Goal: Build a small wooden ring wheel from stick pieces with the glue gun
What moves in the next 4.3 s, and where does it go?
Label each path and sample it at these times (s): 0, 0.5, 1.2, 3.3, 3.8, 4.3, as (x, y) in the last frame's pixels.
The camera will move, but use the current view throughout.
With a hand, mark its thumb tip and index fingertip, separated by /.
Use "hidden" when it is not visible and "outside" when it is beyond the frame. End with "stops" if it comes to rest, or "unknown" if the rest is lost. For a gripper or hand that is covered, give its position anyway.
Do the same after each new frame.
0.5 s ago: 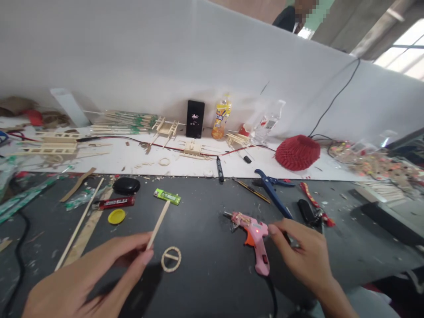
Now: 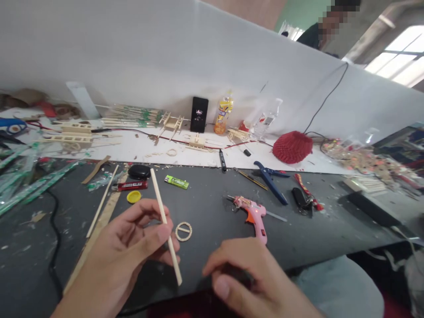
wooden stick: (166, 227) (164, 223) (158, 211) hidden hidden (209, 247)
black marker pen: (223, 160) (223, 160) (224, 155) hidden hidden (242, 251)
left hand: (178, 219)/(171, 220) (163, 233)/(174, 227) (153, 215)/(167, 209) unknown
right hand: (207, 279)/(201, 283) (182, 268)/(197, 290) (215, 155)/(219, 150) unknown

